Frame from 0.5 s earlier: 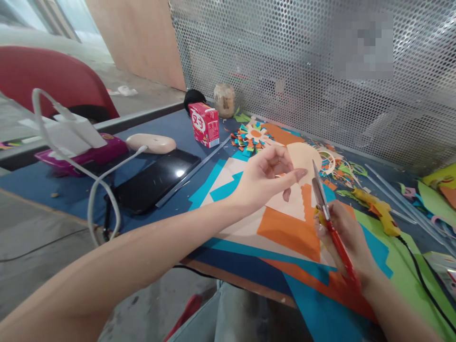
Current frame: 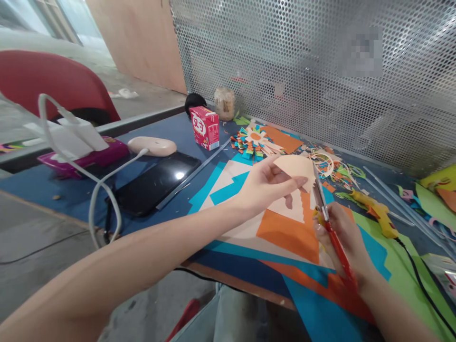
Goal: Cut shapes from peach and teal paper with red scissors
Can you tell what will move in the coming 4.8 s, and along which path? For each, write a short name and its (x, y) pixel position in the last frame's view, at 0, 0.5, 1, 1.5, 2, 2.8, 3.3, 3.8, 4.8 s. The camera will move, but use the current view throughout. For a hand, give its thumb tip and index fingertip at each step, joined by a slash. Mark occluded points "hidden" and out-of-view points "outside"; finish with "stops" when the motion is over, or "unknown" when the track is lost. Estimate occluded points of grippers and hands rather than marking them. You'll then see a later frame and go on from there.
peach paper semicircle: (298, 169) (299, 181) (297, 176) (289, 164) (293, 146) (308, 159) stops
left hand: (315, 182)/(299, 175) (318, 188)/(306, 184) (316, 178)/(305, 179) (301, 167)/(294, 165) (293, 161)/(281, 150) (310, 171)/(294, 169) (309, 171)/(294, 169) (307, 173)/(289, 151) (309, 174)/(289, 155)

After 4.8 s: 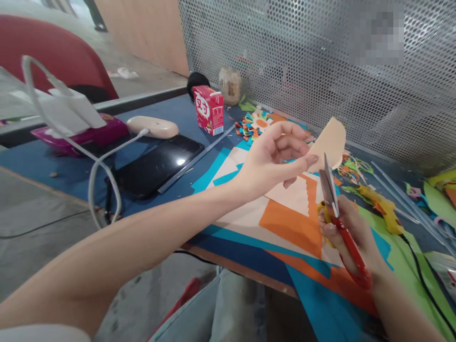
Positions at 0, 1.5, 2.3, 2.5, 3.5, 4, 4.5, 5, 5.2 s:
red-handled scissors: (336, 219) (337, 221) (332, 218) (332, 217) (332, 225) (332, 221) (329, 212) (322, 218) (334, 212)
peach paper semicircle: (329, 144) (332, 143) (324, 147) (321, 149) (314, 171) (314, 166) (303, 153) (301, 136) (301, 128)
left hand: (326, 162)/(303, 140) (326, 162)/(304, 143) (324, 164)/(302, 149) (326, 168)/(302, 150) (336, 180)/(314, 175) (336, 173)/(314, 170) (322, 161)/(296, 153) (318, 138)/(289, 149) (317, 131)/(289, 150)
right hand: (319, 220)/(325, 220) (319, 220)/(325, 222) (315, 220)/(324, 220) (315, 216)/(326, 221) (313, 215)/(326, 221) (313, 213)/(324, 218) (312, 212)/(323, 217) (307, 217)/(321, 221) (315, 214)/(326, 217)

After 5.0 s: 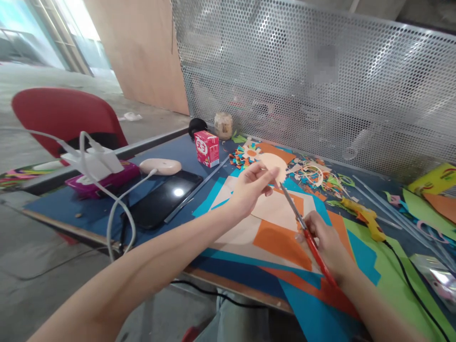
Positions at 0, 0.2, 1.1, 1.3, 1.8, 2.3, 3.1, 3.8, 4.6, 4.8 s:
red-handled scissors: (306, 231) (314, 224) (317, 230) (317, 230) (316, 230) (316, 231) (314, 230) (315, 227) (314, 238) (314, 235)
peach paper semicircle: (274, 166) (272, 162) (292, 174) (293, 174) (293, 174) (292, 174) (291, 173) (288, 179) (290, 198) (291, 190)
left hand: (284, 168)/(269, 176) (281, 164)/(268, 177) (293, 181)/(291, 188) (292, 179)/(291, 187) (292, 180)/(290, 187) (293, 180)/(289, 187) (291, 180)/(289, 188) (294, 187)/(284, 197) (304, 202)/(298, 214) (300, 191)/(294, 206)

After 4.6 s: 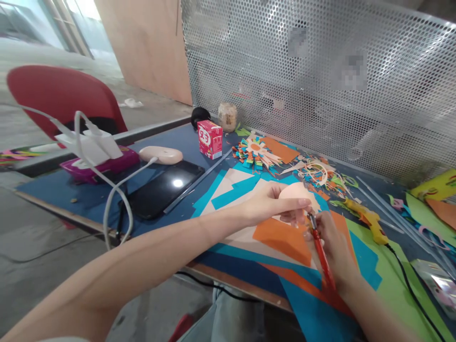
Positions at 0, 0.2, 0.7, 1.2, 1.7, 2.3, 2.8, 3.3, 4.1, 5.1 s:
red-handled scissors: (317, 238) (317, 235) (317, 225) (318, 224) (318, 227) stops
peach paper semicircle: (298, 196) (299, 188) (290, 174) (289, 164) (295, 176) (297, 176) (295, 185) (296, 188) (300, 187) (302, 166)
left hand: (313, 201)/(304, 213) (310, 189)/(301, 204) (301, 181)/(288, 175) (293, 168)/(283, 176) (301, 182)/(286, 190) (301, 180)/(286, 191) (302, 188)/(285, 195) (305, 192)/(291, 198) (308, 184)/(293, 187) (298, 173)/(290, 172)

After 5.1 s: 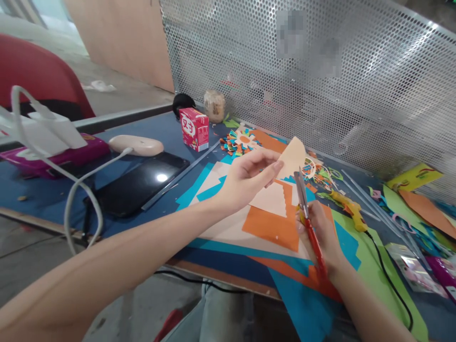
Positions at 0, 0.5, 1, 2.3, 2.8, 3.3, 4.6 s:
peach paper semicircle: (292, 158) (296, 164) (297, 167) (297, 167) (294, 171) (294, 179) (269, 148)
left hand: (288, 165)/(280, 165) (289, 170)/(289, 170) (286, 171)/(292, 167) (289, 174)/(288, 176) (288, 177)/(283, 182) (293, 186)/(289, 196) (278, 158)/(271, 166)

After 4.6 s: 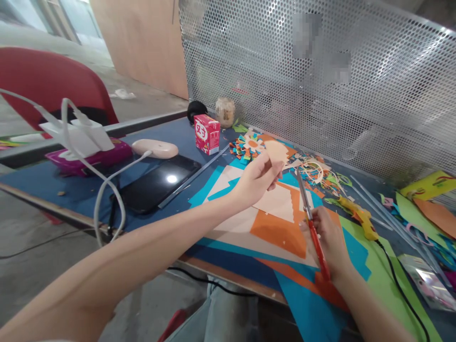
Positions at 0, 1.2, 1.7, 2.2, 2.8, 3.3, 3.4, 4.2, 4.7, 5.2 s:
red-handled scissors: (311, 221) (313, 223) (314, 223) (316, 225) (316, 227) (316, 231) (317, 232) (315, 236) (310, 227) (320, 224)
peach paper semicircle: (277, 153) (298, 173) (298, 172) (297, 184) (298, 185) (298, 191) (298, 192) (298, 187) (286, 172) (286, 157)
left hand: (286, 163)/(279, 170) (290, 177)/(278, 190) (293, 179)/(281, 192) (298, 188)/(290, 204) (300, 191)/(290, 207) (305, 197)/(288, 220) (310, 198)/(288, 221) (308, 192)/(290, 222) (291, 172)/(289, 194) (290, 166)/(275, 178)

